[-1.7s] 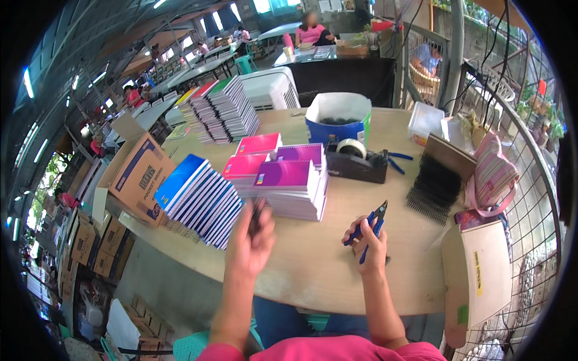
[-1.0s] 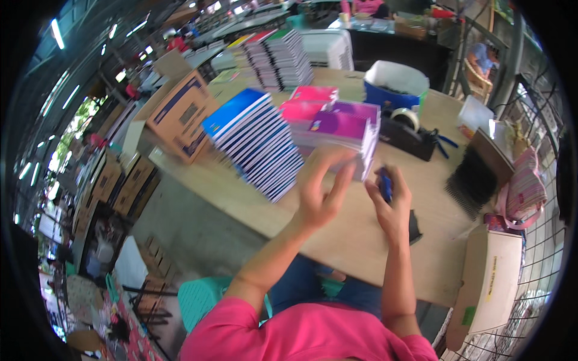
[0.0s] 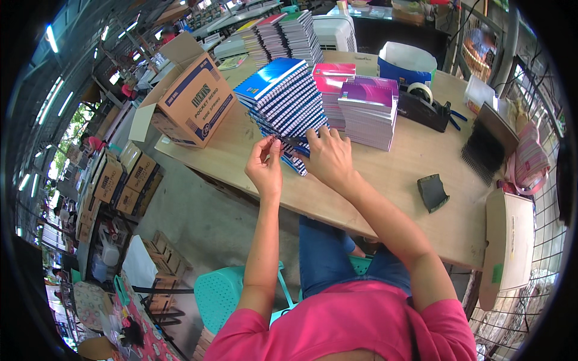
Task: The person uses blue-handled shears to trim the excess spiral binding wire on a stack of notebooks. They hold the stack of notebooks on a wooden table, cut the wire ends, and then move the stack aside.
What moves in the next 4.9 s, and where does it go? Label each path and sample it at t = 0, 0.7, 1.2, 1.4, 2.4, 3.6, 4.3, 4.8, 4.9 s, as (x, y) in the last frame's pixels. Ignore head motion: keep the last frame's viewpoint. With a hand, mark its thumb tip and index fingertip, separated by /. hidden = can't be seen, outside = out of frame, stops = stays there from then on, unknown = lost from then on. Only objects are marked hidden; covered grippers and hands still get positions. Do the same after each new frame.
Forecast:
blue-handled wire cutters: (296, 145) (298, 143) (298, 137) (297, 137) (291, 131) (288, 121) (283, 113) stops
left hand: (276, 140)/(273, 137) (277, 141)/(274, 137) (275, 137)/(272, 133) (274, 135)/(272, 132) (269, 130)/(268, 126) (262, 122)/(261, 118) (255, 120)/(251, 115) (255, 117)/(250, 108) (257, 117)/(254, 108)
right hand: (299, 155)/(313, 135) (302, 152)/(316, 136) (304, 148)/(316, 136) (305, 151)/(316, 140) (310, 143)/(310, 133) (309, 131)/(307, 122) (293, 125)/(305, 115) (283, 124)/(298, 110) (284, 124)/(299, 112)

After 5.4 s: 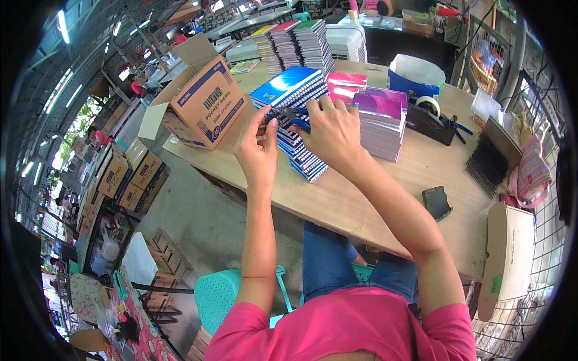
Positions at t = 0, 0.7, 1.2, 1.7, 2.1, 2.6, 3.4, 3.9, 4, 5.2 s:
blue-handled wire cutters: (294, 116) (434, 151) (477, 158) (307, 129) (300, 128) (300, 128) (304, 134) (294, 136) (298, 137) (306, 136)
left hand: (274, 120)/(269, 107) (395, 94)/(397, 86) (465, 93)/(460, 69) (277, 90)/(281, 85) (276, 93)/(280, 85) (274, 93)/(279, 85) stops
right hand: (298, 128)/(316, 110) (443, 143)/(422, 132) (482, 157)/(472, 138) (306, 146)/(315, 118) (300, 144)/(306, 116) (301, 143)/(305, 116) (304, 131)/(296, 135) (295, 151)/(305, 125) (295, 149)/(303, 129) (305, 151)/(313, 130)

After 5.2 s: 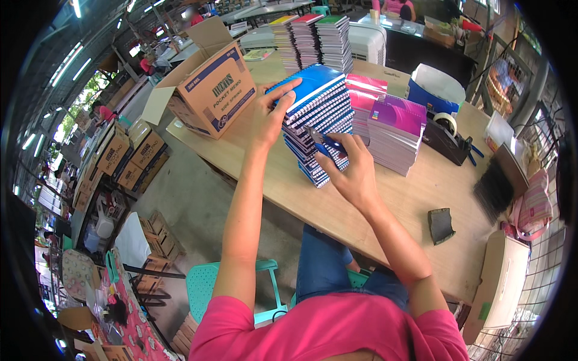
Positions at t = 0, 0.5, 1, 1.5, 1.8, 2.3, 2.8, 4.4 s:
blue-handled wire cutters: (322, 143) (317, 147) (323, 156) (318, 151) (324, 151) (325, 156) (321, 162) (323, 167)
right hand: (319, 159)/(330, 137) (317, 161)/(327, 137) (323, 149)/(319, 152) (319, 162)/(326, 147) (322, 162)/(329, 150) (321, 167)/(329, 155) (324, 165)/(325, 165) (320, 181)/(332, 160)

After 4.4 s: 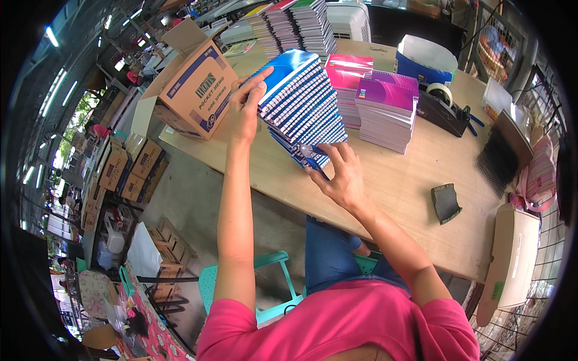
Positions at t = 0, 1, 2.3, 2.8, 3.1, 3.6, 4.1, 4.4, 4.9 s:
blue-handled wire cutters: (312, 155) (313, 160) (312, 165) (322, 170) (312, 169) (317, 169) (318, 174) (319, 167) (317, 172)
right hand: (312, 171)/(321, 146) (312, 171)/(320, 154) (312, 177)/(321, 156) (321, 163)/(315, 169) (312, 183)/(321, 160) (315, 182)/(325, 165) (316, 166)/(314, 175) (319, 177)/(327, 161) (316, 185)/(326, 166)

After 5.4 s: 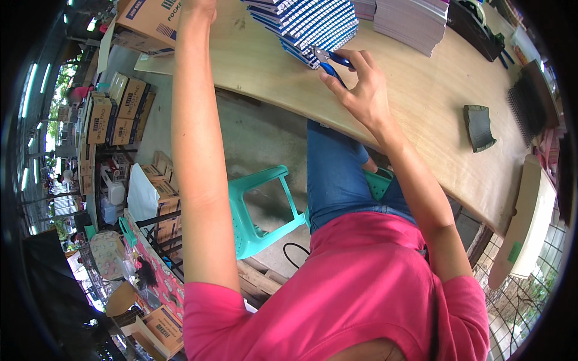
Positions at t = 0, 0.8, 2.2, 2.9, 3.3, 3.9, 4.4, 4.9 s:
blue-handled wire cutters: (329, 60) (325, 64) (340, 68) (392, 100) (386, 113) (377, 91) (421, 76) (421, 76)
right hand: (325, 74)/(336, 55) (324, 78)/(335, 59) (339, 73)/(343, 67) (382, 109)/(394, 83) (379, 115)/(394, 93) (377, 105)/(388, 74) outside (498, 62)/(499, 57)

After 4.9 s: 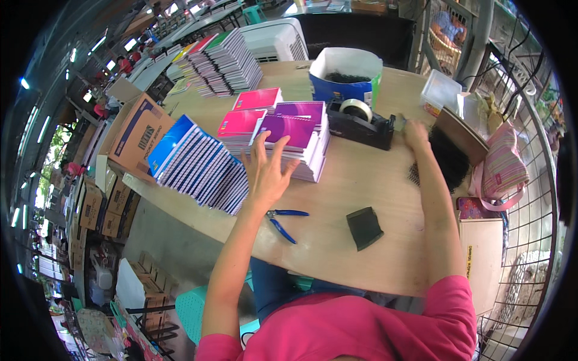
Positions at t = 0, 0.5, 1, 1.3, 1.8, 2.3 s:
blue-handled wire cutters: (281, 220) (277, 222) (263, 213) (242, 218) stops
blue-handled pliers: (404, 125) (285, 130) (264, 167) (264, 167) hidden hidden
left hand: (297, 162)/(285, 137) (284, 227)/(272, 210) (160, 205)/(145, 196) (139, 161)/(147, 138) (149, 148)/(165, 134) (146, 148)/(162, 134)
right hand: (406, 132)/(408, 125) (299, 140)/(293, 120) (270, 222)/(273, 207) (245, 224)/(248, 208) stops

